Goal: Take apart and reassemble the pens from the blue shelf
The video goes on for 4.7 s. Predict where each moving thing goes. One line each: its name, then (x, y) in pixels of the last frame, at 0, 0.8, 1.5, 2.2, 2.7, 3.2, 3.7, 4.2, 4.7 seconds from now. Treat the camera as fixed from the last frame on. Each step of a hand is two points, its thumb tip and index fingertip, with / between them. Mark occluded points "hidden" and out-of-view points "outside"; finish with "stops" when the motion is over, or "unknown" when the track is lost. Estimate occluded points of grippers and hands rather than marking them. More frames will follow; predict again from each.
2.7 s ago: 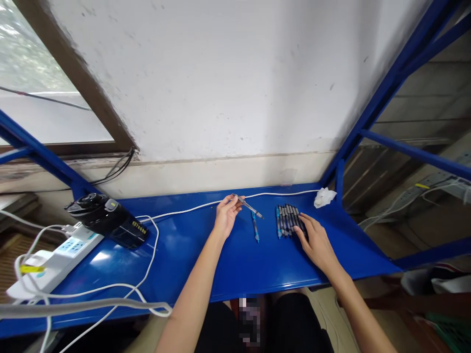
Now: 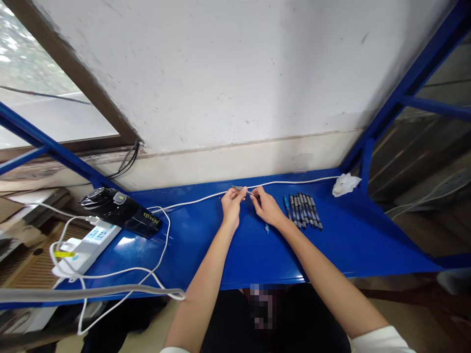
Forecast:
left hand: (247, 189)/(244, 191) (250, 190)/(246, 190) (249, 188)/(248, 191) (249, 188)/(249, 189) (241, 184)/(243, 187) (236, 184)/(237, 186) (233, 184)/(236, 186) (246, 187)/(246, 187) (250, 189)/(248, 189)

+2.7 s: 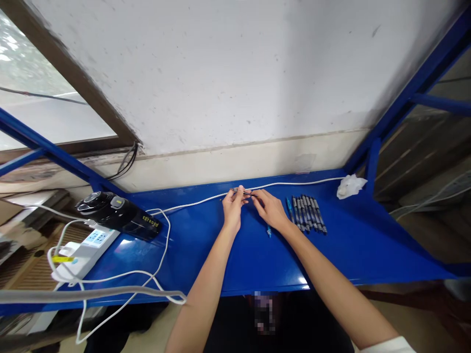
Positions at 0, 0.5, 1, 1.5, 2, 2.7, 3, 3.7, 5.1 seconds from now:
left hand: (243, 187)/(244, 190) (237, 186)/(238, 189) (234, 186)/(237, 188) (247, 190)/(248, 189) (252, 191)/(250, 192) stops

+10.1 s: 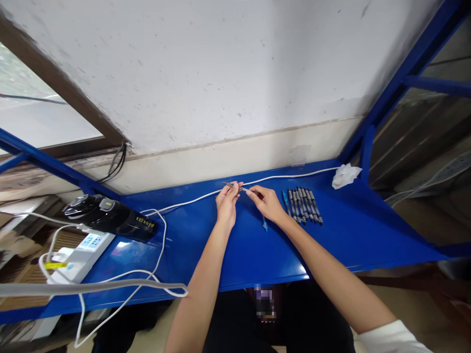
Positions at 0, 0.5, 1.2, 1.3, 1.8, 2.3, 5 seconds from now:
grey and black pen: (237, 187) (238, 187) (246, 185) (246, 187) (254, 192) (259, 190) (297, 181)
left hand: (239, 185)/(237, 184) (239, 184)/(237, 183) (247, 187)/(243, 185) (249, 188)/(245, 186) (259, 196)/(257, 194) (258, 196)/(260, 194) (267, 266)/(263, 255)
right hand: (247, 192)/(246, 197) (249, 190)/(246, 192) (258, 180)/(259, 185) (261, 177)/(262, 185) (265, 175)/(263, 183) (267, 174)/(262, 182) (314, 167)/(302, 175)

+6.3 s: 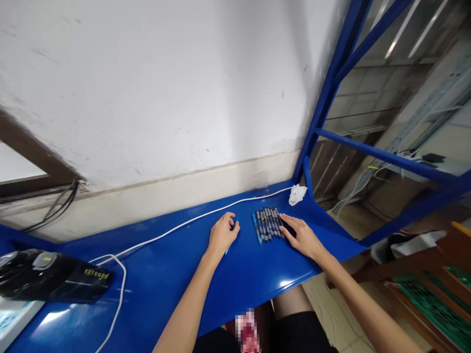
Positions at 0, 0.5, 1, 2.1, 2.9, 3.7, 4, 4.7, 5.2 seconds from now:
light blue pen: (227, 249) (232, 220) (210, 203) (221, 206) (216, 214) (222, 212) stops
left hand: (237, 224)/(237, 219) (226, 214)/(228, 213) (208, 209)/(208, 206) (212, 210)/(213, 203) (212, 210)/(212, 204) (217, 211)/(216, 206) (214, 208)/(212, 214) (215, 209)/(212, 216) (216, 209)/(216, 209)
right hand: (282, 228)/(278, 216) (279, 229)/(276, 215) (219, 209)/(222, 212) (221, 215)/(224, 218) stops

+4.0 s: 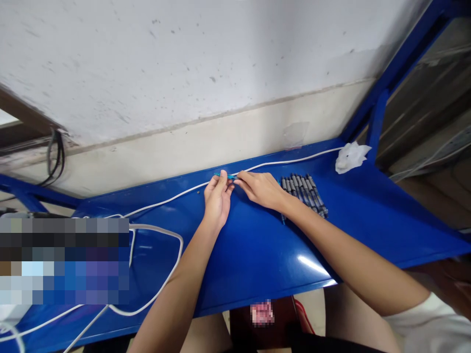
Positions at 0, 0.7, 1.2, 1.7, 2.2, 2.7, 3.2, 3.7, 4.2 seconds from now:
light blue pen: (234, 177) (235, 178) (234, 178) (229, 176) (226, 176) (229, 175) (232, 177) (234, 177) (263, 317)
left hand: (225, 171)/(224, 178) (228, 172)/(224, 181) (228, 172)/(229, 173) (214, 169)/(221, 174) (201, 169)/(211, 174) (210, 169)/(218, 172) (219, 170)/(227, 169) (228, 170)/(231, 173) (254, 343)/(250, 306)
right hand: (237, 182)/(238, 183) (239, 182)/(239, 178) (237, 181)/(240, 180) (239, 181)/(236, 178) (242, 179)/(238, 176) (241, 180)/(238, 177) (238, 182)/(239, 179) (237, 182)/(232, 176) outside

